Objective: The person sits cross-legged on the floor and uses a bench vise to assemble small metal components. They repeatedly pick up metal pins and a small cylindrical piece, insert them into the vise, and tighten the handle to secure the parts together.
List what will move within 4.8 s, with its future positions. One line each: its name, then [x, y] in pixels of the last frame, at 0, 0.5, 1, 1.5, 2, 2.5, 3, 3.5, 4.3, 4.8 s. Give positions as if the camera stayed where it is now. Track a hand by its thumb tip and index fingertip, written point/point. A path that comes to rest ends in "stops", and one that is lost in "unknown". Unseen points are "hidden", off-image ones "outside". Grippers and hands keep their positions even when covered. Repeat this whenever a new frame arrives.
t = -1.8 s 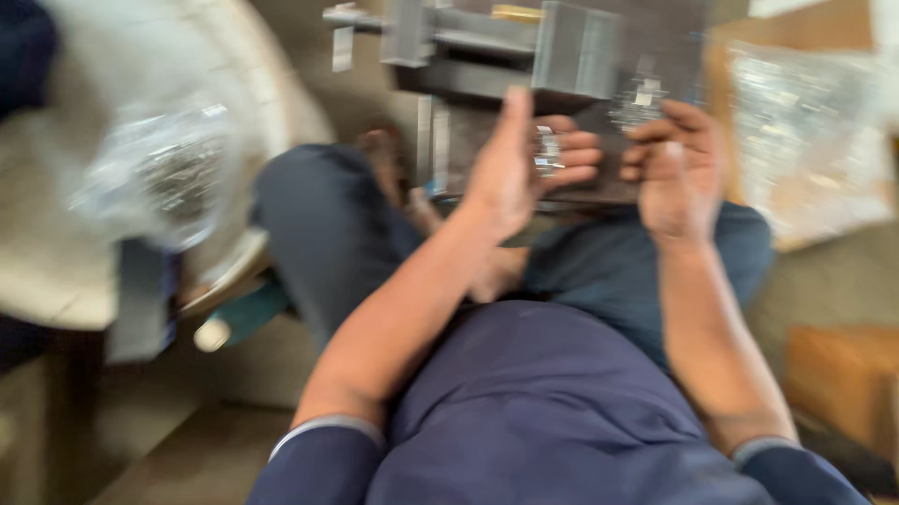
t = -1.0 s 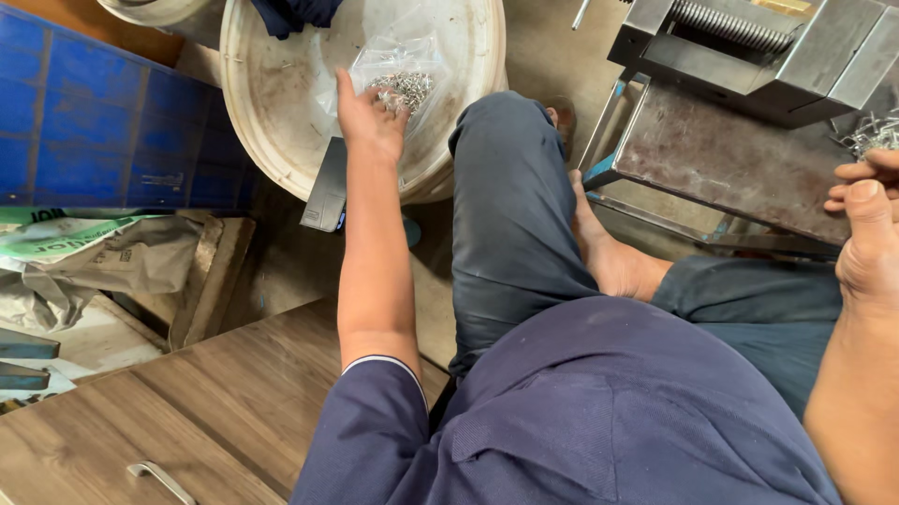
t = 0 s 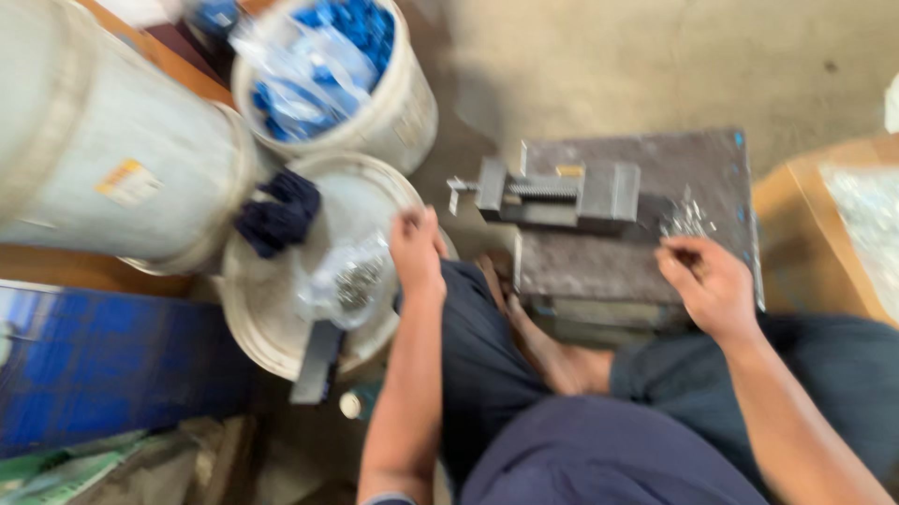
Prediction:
vise screw handle: [457, 187] [458, 204] [464, 205] [477, 200] [449, 204] [471, 197] stops
left hand: [428, 207]/[423, 207] [457, 215]/[454, 198] [472, 224]/[475, 205] [488, 209]/[485, 188] [437, 196]/[453, 195] [448, 212]/[452, 188] [441, 193]/[443, 185] [449, 193]/[455, 176] [453, 193]/[460, 186] [451, 191]/[460, 187]
right hand: [661, 254]/[663, 235] [659, 279]/[660, 259] [670, 280]/[672, 263] [692, 277]/[695, 260] [656, 278]/[657, 264] stops

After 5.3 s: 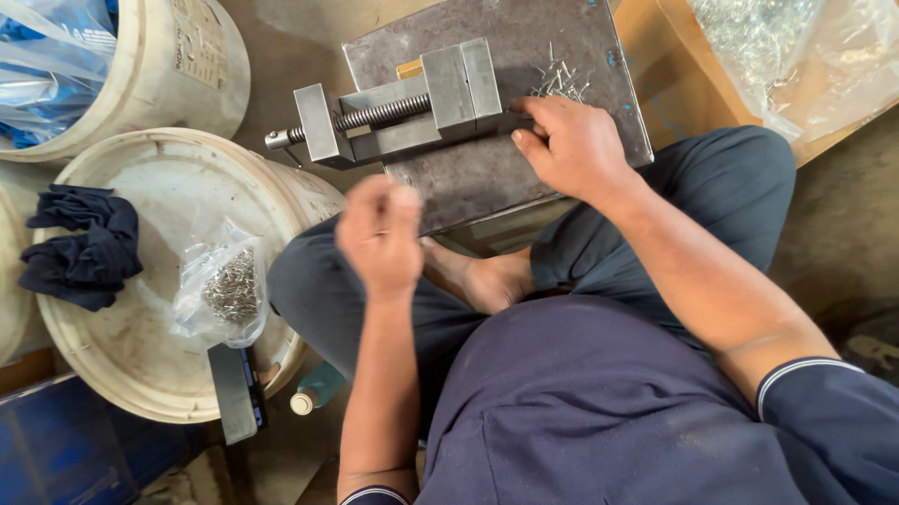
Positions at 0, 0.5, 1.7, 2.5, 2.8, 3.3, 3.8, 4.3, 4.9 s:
small metal pin: hidden hidden hidden hidden [510, 135] [512, 149] [511, 159] [469, 77] [461, 82]
left hand: [403, 195]/[392, 185] [478, 159]/[473, 155] [500, 190]/[496, 175] [487, 169]/[486, 162] [478, 154]/[474, 142] [480, 152]/[477, 134] [487, 162]/[489, 180] [487, 165]/[493, 159] [483, 162]/[489, 154]
right hand: [518, 136]/[518, 103] [505, 138]/[498, 119] [509, 165]/[517, 161] [516, 158]/[515, 147] [517, 146]/[511, 135] [506, 148]/[510, 144] [502, 157]/[504, 154] [464, 78]/[467, 73] [578, 110]/[576, 100]

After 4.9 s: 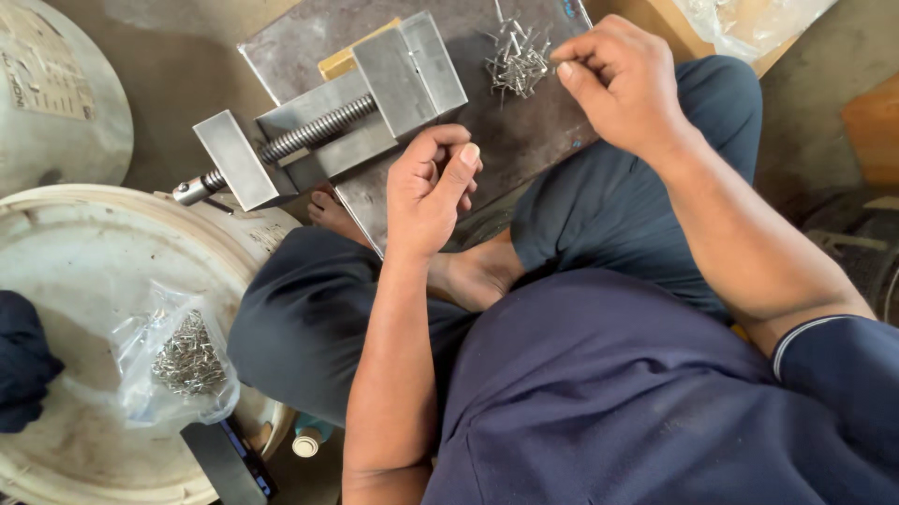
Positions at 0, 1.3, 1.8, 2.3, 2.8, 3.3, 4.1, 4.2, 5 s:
small metal pin: hidden hidden [494, 132] [436, 48] [425, 52] hidden hidden hidden hidden
small metal pin: hidden hidden hidden hidden hidden [516, 114] [491, 121] [481, 65] [430, 39]
left hand: [468, 148]/[471, 137] [484, 145]/[482, 130] [484, 137]/[490, 155] [489, 147]/[489, 142] [486, 139]/[485, 135] [487, 143]/[484, 140] [476, 128]/[487, 155] [479, 131]/[490, 143] [494, 139]/[491, 142]
right hand: [560, 62]/[557, 50] [522, 122]/[532, 118] [508, 129]/[504, 122] [448, 42]/[456, 39] [484, 45]/[470, 29] [532, 114]/[535, 109] [496, 123]/[504, 114] [485, 68]/[496, 59] [459, 35]/[448, 29]

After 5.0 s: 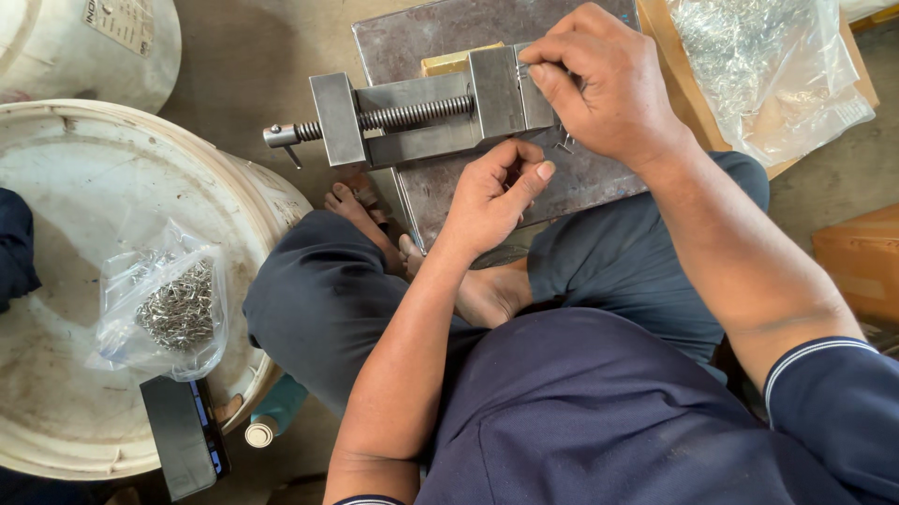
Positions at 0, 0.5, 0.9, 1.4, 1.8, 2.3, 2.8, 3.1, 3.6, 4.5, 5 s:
small metal pin: hidden [557, 140] [553, 141] [548, 142] [545, 134] [543, 151] [545, 170] [523, 71] [516, 64] [503, 63] hidden
left hand: [550, 170]/[544, 173] [535, 160]/[532, 164] [537, 164]/[532, 169] [541, 172]/[535, 162] [534, 168]/[532, 165] [551, 177]/[543, 164] [545, 181]/[534, 183] [545, 175]/[538, 164] [548, 176]/[542, 162] [536, 168]/[536, 158] [533, 171]/[535, 160]
right hand: [549, 72]/[542, 64] [570, 150]/[572, 141] [555, 146]/[560, 138] [564, 139]/[566, 141] [550, 141]/[550, 125] [549, 140]/[551, 137] [553, 166]/[556, 161] [541, 73]/[547, 71] [531, 61]/[536, 59] [581, 139]/[581, 121] [577, 149]/[575, 139]

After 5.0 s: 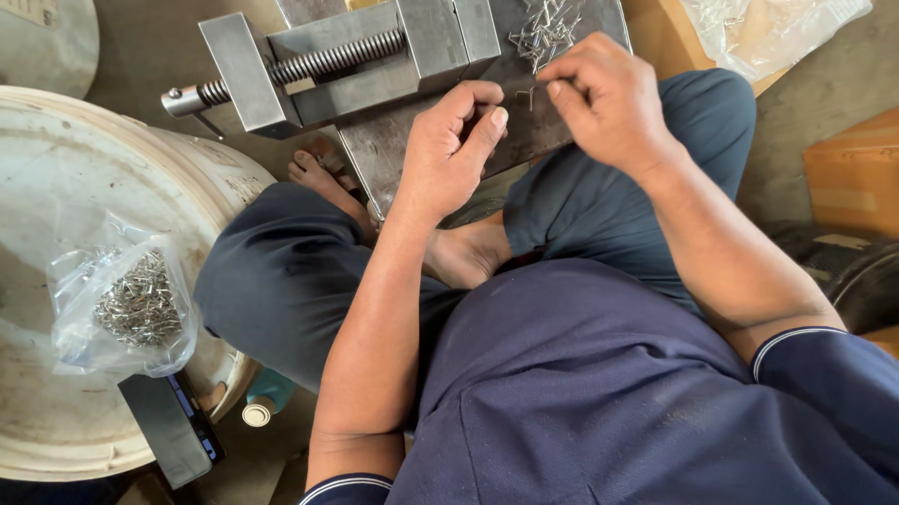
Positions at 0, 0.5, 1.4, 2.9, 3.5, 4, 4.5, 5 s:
small metal pin: [531, 98] [529, 99] [504, 101] outside outside hidden hidden hidden
left hand: [502, 117]/[503, 104] [503, 115]/[499, 102] [500, 110]/[498, 107] [495, 117]/[494, 96] [488, 109]/[482, 102] [497, 118]/[489, 123] [503, 120]/[506, 117] [486, 107]/[494, 120]
right hand: [551, 87]/[549, 75] [541, 96]/[541, 85] [511, 101]/[514, 103] outside [512, 92]/[507, 75] [520, 95]/[514, 88] [526, 108]/[525, 94] [515, 121]/[510, 104]

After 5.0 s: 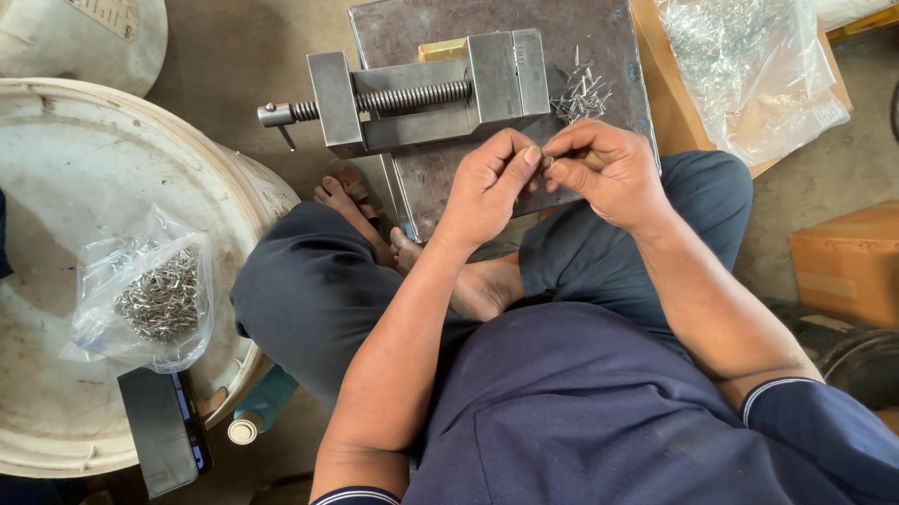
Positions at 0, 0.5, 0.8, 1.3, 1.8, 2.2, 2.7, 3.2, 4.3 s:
small metal pin: [544, 157] [541, 143] [548, 144] [547, 142] [527, 70] [527, 76] hidden hidden hidden
left hand: [534, 152]/[537, 165] [531, 149]/[536, 155] [535, 152]/[540, 156] [534, 148]/[536, 158] [550, 162]/[546, 156] [550, 163]/[544, 155] [524, 162]/[518, 154] [544, 176]/[531, 168] [389, 280]/[383, 287]
right hand: [556, 168]/[552, 153] [556, 140]/[551, 130] [556, 143]/[551, 130] [556, 138]/[562, 132] [542, 69]/[543, 68] [607, 71]/[603, 60] [578, 139]/[585, 114] [568, 151]/[579, 146] [585, 169]/[588, 147]

